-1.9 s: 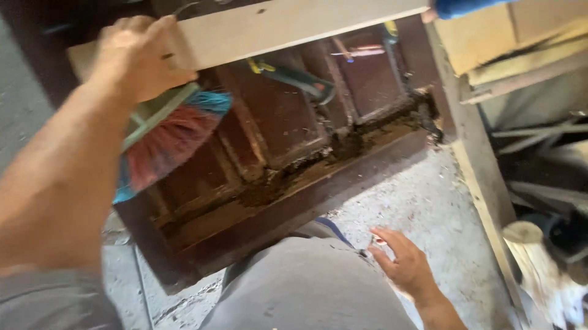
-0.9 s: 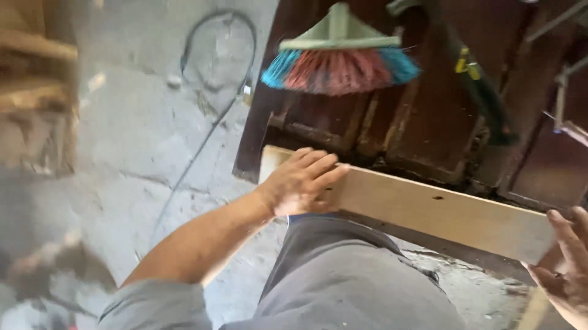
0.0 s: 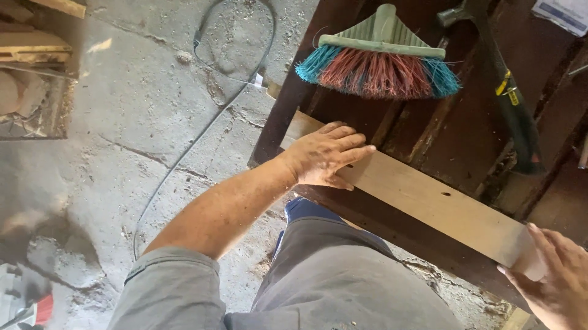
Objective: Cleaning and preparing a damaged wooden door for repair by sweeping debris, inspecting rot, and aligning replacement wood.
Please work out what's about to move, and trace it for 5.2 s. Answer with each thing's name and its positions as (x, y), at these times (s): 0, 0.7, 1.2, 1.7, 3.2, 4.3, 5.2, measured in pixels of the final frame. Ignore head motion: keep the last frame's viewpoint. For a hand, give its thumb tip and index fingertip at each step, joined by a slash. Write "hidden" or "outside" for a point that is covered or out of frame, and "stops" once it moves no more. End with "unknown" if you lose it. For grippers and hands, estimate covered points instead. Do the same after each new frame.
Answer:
light wooden plank: (415, 196) (419, 195) (417, 196) (416, 195) (453, 206) (453, 207) (442, 200)
left hand: (350, 192)/(374, 148) (354, 192)/(376, 148) (357, 192)/(370, 151) (357, 190)/(372, 151) (370, 191)/(398, 159) (362, 185)/(399, 159) (365, 176)/(389, 149)
right hand: (502, 268)/(532, 227) (499, 267)/(530, 226) (497, 271)/(525, 223) (498, 264)/(525, 218) (504, 259)/(548, 234) (504, 246)/(536, 219) (506, 186)/(549, 167)

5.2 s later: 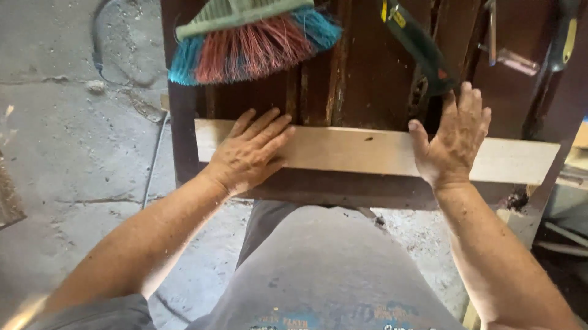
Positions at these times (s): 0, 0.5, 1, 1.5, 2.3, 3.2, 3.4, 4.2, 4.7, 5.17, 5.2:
claw hammer with black and yellow handle: (395, 14) (395, 14) (395, 14) (395, 14) (392, 9) (187, 150) (154, 197) (139, 179) (138, 170) stops
left hand: (285, 162)/(294, 128) (285, 162)/(297, 131) (281, 139)/(285, 107) (286, 119)/(286, 86) (278, 136)/(280, 109) (214, 203)/(219, 179) (184, 226)/(179, 204) (104, 208)/(100, 190) (100, 198)/(99, 178) (107, 196)/(107, 173) (104, 196)/(105, 175)
right hand: (414, 122)/(448, 87) (408, 131)/(436, 105) (431, 102)/(462, 79) (417, 91)/(467, 52) (410, 79)/(443, 31) (223, 228)/(211, 218) (240, 178)/(236, 162) (234, 116)/(243, 80) (228, 116)/(238, 80) stops

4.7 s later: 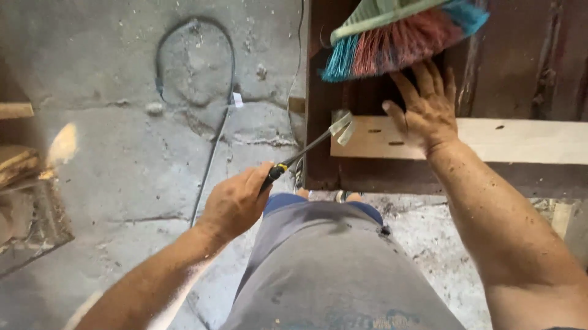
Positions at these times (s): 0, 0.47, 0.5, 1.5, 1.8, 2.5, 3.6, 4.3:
claw hammer with black and yellow handle: (292, 160) (295, 160) (295, 159) (363, 162) (380, 163) (384, 166) (390, 167) (384, 151)
left hand: (271, 185)/(272, 165) (276, 183)/(277, 161) (275, 182)/(276, 162) (347, 183)/(353, 156) (367, 178)/(380, 151) (372, 180)/(386, 152) (367, 173)/(386, 153) (377, 162)/(385, 138)
right hand: (385, 104)/(391, 71) (384, 104)/(389, 68) (383, 104)/(390, 68) (493, 88)/(525, 58) (495, 91)/(528, 61) (506, 88)/(531, 66) (489, 91)/(515, 56) (507, 71)/(529, 48)

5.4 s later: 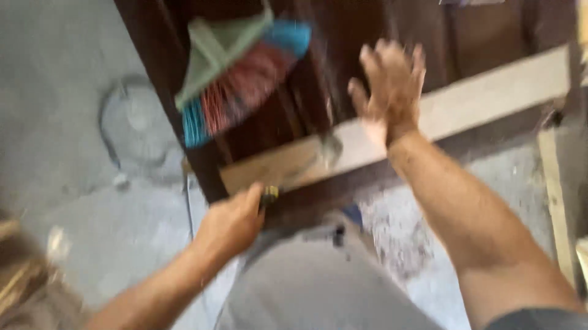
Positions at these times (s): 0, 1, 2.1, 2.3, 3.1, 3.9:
claw hammer with black and yellow handle: (280, 187) (311, 171) (344, 158) (344, 159) (362, 163) (410, 145)
left hand: (260, 202)/(256, 191) (297, 195)/(292, 180) (321, 187)/(314, 178) (321, 191)/(312, 177) (355, 186)/(344, 182) (396, 167)/(384, 164)
right hand: (355, 70)/(368, 44) (459, 35)/(478, 10) (416, 161)/(441, 136) (402, 168)/(431, 143) (491, 42)/(516, 17) (488, 42)/(512, 14)

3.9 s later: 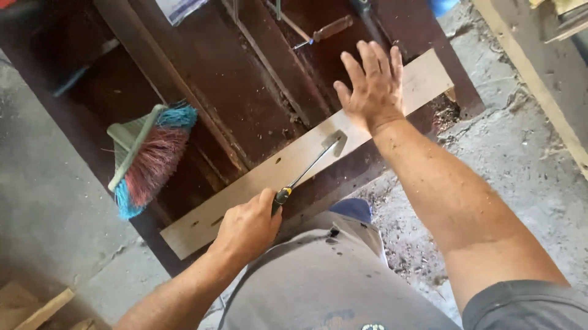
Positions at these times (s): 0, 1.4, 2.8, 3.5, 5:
claw hammer with black and yellow handle: (290, 187) (285, 199) (369, 84) (368, 71) (280, 203)
left hand: (279, 210)/(269, 210) (280, 225)/(273, 217) (362, 95)/(354, 79) (360, 87)/(351, 74) (268, 232)/(257, 217)
right hand: (338, 81)/(345, 56) (332, 90)/(341, 53) (359, 103)/(356, 67) (340, 108)/(344, 75) (334, 82)/(337, 58)

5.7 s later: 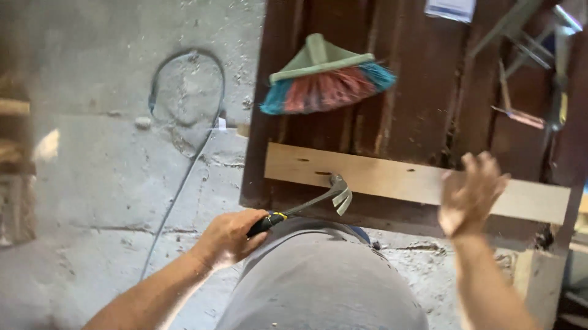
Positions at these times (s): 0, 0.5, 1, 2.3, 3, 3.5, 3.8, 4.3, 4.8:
claw hammer with black and yellow handle: (287, 214) (280, 141) (313, 107) (303, 101) (303, 101) (301, 75) (304, 79) stops
left hand: (267, 233)/(268, 221) (262, 155)/(255, 145) (300, 121)/(296, 104) (147, 191)/(154, 174) (218, 111)/(227, 74) (230, 46)/(241, 26) (214, 33)/(229, 13) outside outside
right hand: (451, 170)/(466, 156) (354, 229)/(365, 210) (389, 292)/(402, 281) (231, 231)/(249, 225) (238, 173)/(245, 164) (187, 181)/(205, 179) (161, 189)/(171, 189) (225, 151)/(252, 165) (245, 128)/(268, 152)

